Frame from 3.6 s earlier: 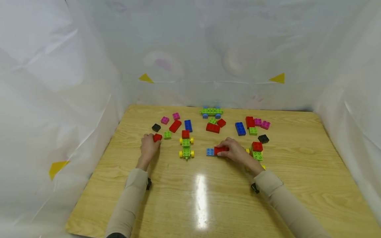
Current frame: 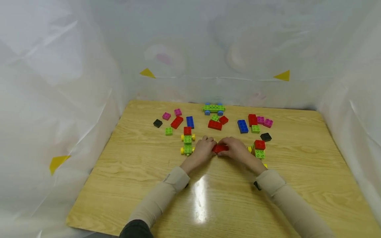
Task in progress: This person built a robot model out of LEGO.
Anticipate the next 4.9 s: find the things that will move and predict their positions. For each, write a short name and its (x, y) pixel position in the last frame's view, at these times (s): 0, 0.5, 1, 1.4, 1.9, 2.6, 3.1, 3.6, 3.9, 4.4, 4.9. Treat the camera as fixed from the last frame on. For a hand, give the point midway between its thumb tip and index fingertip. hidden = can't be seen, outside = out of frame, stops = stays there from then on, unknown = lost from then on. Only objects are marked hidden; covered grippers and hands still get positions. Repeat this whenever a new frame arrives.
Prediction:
long red brick: (216, 149) (211, 149) (211, 149) (212, 149) (211, 148) (206, 137) (195, 134) stops
long red brick on a light blue brick: (224, 148) (222, 150) (221, 149) (221, 149) (220, 148) (215, 138) hidden hidden hidden hidden (213, 136)
green car base with yellow wheels and a red brick on top: (188, 142) (188, 142) (188, 142) (187, 144) (189, 146) (190, 148) (189, 151) stops
left hand: (218, 150) (212, 141) (188, 127) (190, 130) (191, 132) (195, 135) stops
right hand: (220, 149) (218, 150) (217, 150) (217, 150) (216, 150) (209, 138) (198, 134) (197, 135) (197, 135) (198, 135) (219, 131)

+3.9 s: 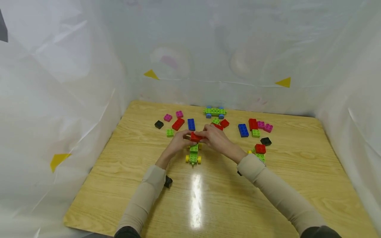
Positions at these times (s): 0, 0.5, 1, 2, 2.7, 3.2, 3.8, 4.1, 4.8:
long red brick: (196, 137) (196, 137) (198, 137) (199, 136) (202, 137) (206, 138) stops
long red brick on a light blue brick: hidden hidden (214, 138) (215, 138) (219, 138) (223, 141) stops
green car base with yellow wheels and a red brick on top: (193, 151) (193, 152) (193, 151) (194, 151) (198, 151) (201, 152) stops
green car base with yellow wheels and a red brick on top: (260, 156) (260, 156) (260, 156) (249, 159) (230, 157) stops
left hand: (198, 139) (199, 138) (196, 137) (197, 136) (201, 136) (204, 138) stops
right hand: (199, 137) (199, 137) (221, 133) (251, 147) (232, 141) (230, 141) stops

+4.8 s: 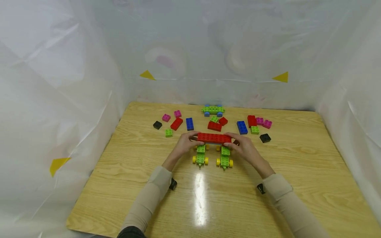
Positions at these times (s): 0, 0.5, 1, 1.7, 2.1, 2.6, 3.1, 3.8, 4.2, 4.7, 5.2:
black square brick: (265, 138) (265, 138) (265, 138) (265, 138) (265, 138) (265, 138) (265, 138) (265, 138) (264, 138) (261, 138) (235, 136)
left hand: (204, 138) (203, 135) (213, 145) (229, 162) (227, 164) (228, 165) (228, 155) (216, 139) stops
right hand: (226, 139) (227, 139) (226, 140) (226, 140) (226, 141) (226, 141) (245, 133) (267, 139) (268, 139) (263, 138) (238, 136)

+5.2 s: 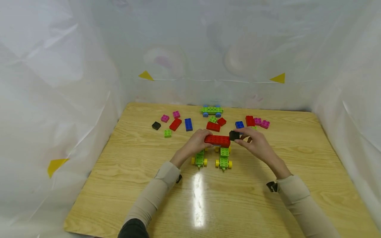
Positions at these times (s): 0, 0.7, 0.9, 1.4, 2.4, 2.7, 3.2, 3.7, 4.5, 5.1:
black square brick: (156, 126) (156, 126) (156, 126) (156, 126) (156, 126) (156, 126) (156, 126) (157, 125) (157, 126) (184, 124)
left hand: (215, 141) (215, 142) (215, 141) (215, 142) (217, 142) (219, 141) (186, 125) (161, 122) (160, 125) (187, 125)
right hand: (237, 136) (231, 138) (230, 138) (229, 139) (229, 140) (229, 139) (228, 142) (227, 142) stops

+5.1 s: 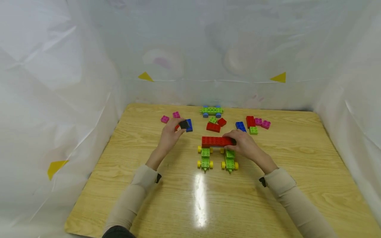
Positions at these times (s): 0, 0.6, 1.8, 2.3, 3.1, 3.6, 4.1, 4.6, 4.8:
black square brick: (184, 124) (202, 138) stops
left hand: (187, 125) (205, 139) (208, 140) (209, 140) (209, 140) (209, 139) (209, 138) (175, 128) (174, 130)

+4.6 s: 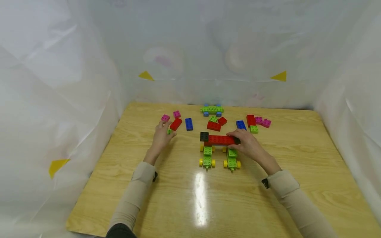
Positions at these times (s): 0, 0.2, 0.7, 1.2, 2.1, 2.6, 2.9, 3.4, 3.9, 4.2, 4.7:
lime green square brick: (169, 132) (169, 132) (168, 132) (191, 124) (217, 135) (218, 136) (218, 136) (219, 137) stops
left hand: (176, 127) (175, 130) (172, 133) (196, 125) (222, 137) stops

